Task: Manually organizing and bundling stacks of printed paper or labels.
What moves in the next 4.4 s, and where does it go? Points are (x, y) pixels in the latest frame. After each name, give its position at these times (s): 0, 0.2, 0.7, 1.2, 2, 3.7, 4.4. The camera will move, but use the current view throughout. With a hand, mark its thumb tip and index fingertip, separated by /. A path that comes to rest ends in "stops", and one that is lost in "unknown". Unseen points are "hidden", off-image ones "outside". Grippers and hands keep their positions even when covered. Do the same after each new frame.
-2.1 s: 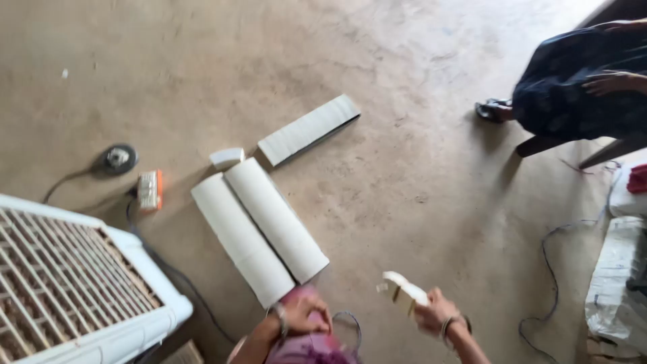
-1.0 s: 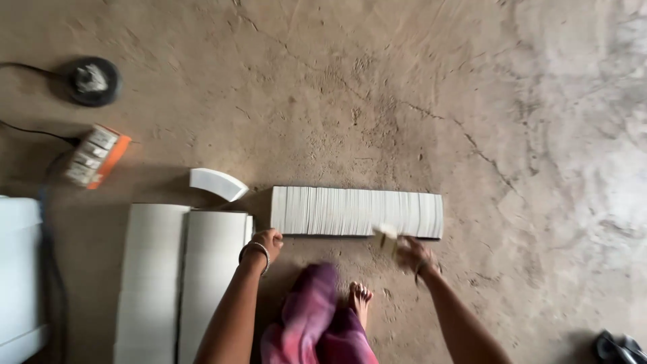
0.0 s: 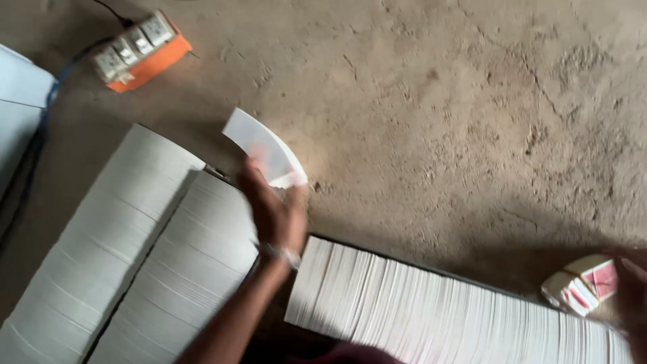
small stack of curved white paper blanks: (266, 149) (290, 176) (288, 185) (299, 189) outside outside outside
long metal tray packed with white paper blanks: (455, 313) (455, 313) (455, 313) (455, 313) (455, 313) (455, 313) outside
left hand: (304, 179)/(265, 150) (261, 141)/(247, 163) (288, 154)/(292, 167) (298, 160)/(302, 171) (432, 350)/(398, 275) (320, 273)/(317, 255) (311, 272)/(296, 276)
right hand: (549, 246)/(539, 239) (376, 171)/(377, 179) (303, 152)/(308, 185) (315, 162)/(310, 179) outside/(474, 286) (392, 310)/(388, 279) outside

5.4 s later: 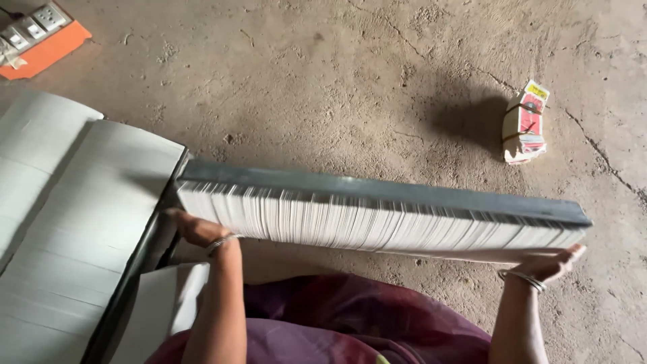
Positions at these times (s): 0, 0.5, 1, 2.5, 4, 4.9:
long metal tray packed with white paper blanks: (382, 214) (377, 212) (354, 231) stops
curved paper blank with yellow print: hidden hidden hidden hidden (509, 236) (601, 247)
left hand: (172, 212)/(166, 207) (172, 207)/(173, 206) (254, 195)/(214, 189) (501, 262)/(515, 234) (499, 254)/(514, 227) (492, 263)/(514, 235)
right hand: (564, 234)/(562, 235) (578, 244)/(559, 237) (457, 215)/(474, 214) (501, 210)/(497, 205) (519, 214)/(522, 218) (613, 216)/(610, 217)

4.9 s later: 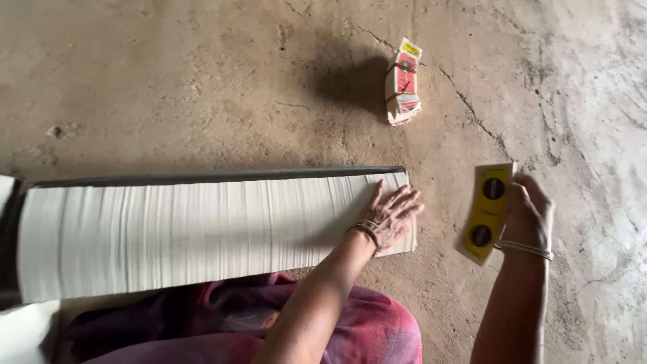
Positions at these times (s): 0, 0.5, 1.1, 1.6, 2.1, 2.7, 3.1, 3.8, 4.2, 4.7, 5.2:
rubber-banded bundle of red and yellow printed labels: (403, 83) (403, 83) (403, 83) (403, 83) (428, 103) (245, 128) outside (149, 197) (281, 218) (344, 201) (518, 235)
curved paper blank with yellow print: (487, 212) (327, 219) (43, 339) hidden hidden hidden hidden hidden hidden hidden hidden
left hand: (403, 236)/(421, 207) (276, 207)/(242, 177) outside outside (98, 226)/(42, 217) (97, 215)/(100, 234) (62, 197)/(62, 201) (207, 223)/(159, 172) (222, 234)/(188, 183) (292, 223)/(283, 183) (312, 225)/(309, 196)
right hand: (497, 185)/(494, 185) (329, 192)/(319, 182) outside (304, 154)/(312, 123) (413, 123)/(458, 94) (305, 109)/(313, 80) (141, 200)/(119, 167) (224, 186)/(234, 152) (279, 196)/(286, 164) (345, 188)/(350, 162) (405, 200)/(431, 178)

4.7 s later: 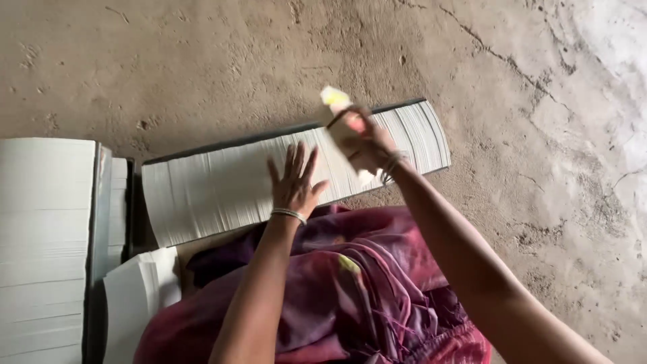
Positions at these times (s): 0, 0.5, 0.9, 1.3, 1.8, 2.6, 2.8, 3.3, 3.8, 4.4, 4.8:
rubber-banded bundle of red and yellow printed labels: (349, 133) (458, 121) (431, 146) (441, 138) (476, 138) (485, 252) stops
left hand: (318, 188)/(303, 156) (335, 189)/(327, 166) (355, 154)/(354, 147) (341, 147)/(337, 150) (391, 196)/(392, 169) (235, 205)/(210, 191) (259, 203)/(232, 181) (313, 196)/(295, 168) (333, 194)/(322, 166) (260, 204)/(223, 186) (239, 210)/(202, 192)
right hand: (354, 151)/(352, 128) (405, 143)/(421, 119) (425, 161)/(432, 142) (437, 148)/(449, 123) (452, 166)/(456, 152) (332, 177)/(342, 146) (337, 173)/(351, 144) (368, 172)/(388, 148) (381, 164)/(397, 138) (330, 178)/(338, 150) (308, 178)/(320, 143)

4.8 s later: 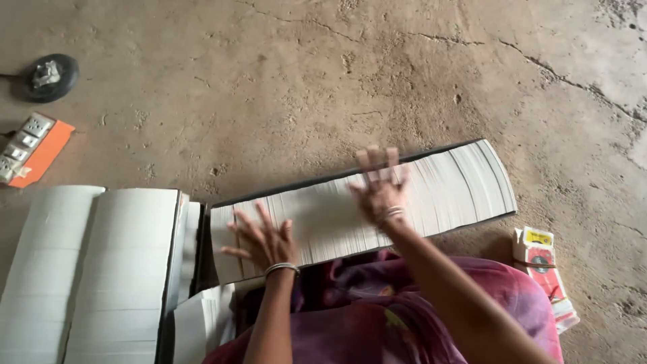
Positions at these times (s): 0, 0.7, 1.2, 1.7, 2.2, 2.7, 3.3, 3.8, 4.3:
left hand: (280, 218)/(249, 203) (258, 213)/(259, 198) (255, 210)/(261, 197) (235, 209)/(240, 200) (216, 211)/(219, 198) (229, 217)/(232, 204) (243, 203)/(236, 187) (315, 208)/(292, 181) (273, 205)/(245, 189)
right hand: (343, 188)/(354, 155) (292, 193)/(283, 192) (288, 197)/(282, 196) (267, 205)/(264, 200) (247, 232)/(251, 198) (245, 224)/(249, 193) (285, 209)/(292, 175) (367, 184)/(378, 155) (429, 160)/(442, 138)

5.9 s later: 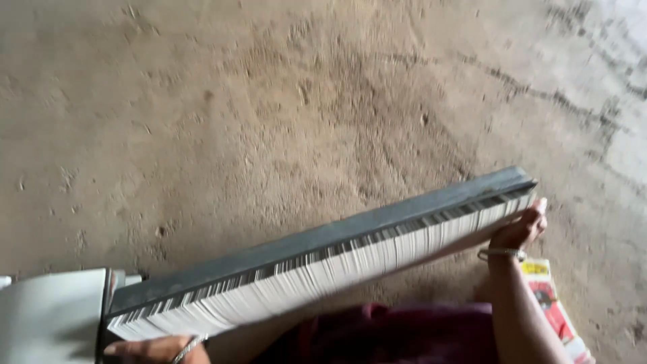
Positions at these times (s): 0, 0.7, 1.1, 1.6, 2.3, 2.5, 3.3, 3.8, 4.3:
long metal tray packed with white paper blanks: (323, 258) (322, 244) (329, 253) (324, 255) (324, 255) (324, 255) (330, 264) (318, 265) (306, 275)
left hand: outside/(135, 337) (120, 327)/(124, 321) (128, 325)/(128, 340) (256, 261)/(215, 249) (294, 282)/(270, 260) (294, 302)/(269, 280) (139, 315)/(136, 326) (105, 362)/(96, 359) outside/(107, 339)
right hand: (539, 206)/(522, 212) (520, 236)/(519, 225) (487, 221)/(494, 212) (446, 196)/(460, 183) (355, 251)/(367, 222) (331, 296)/(331, 264) (486, 185)/(490, 198) (505, 190)/(506, 191) (522, 203)/(522, 191)

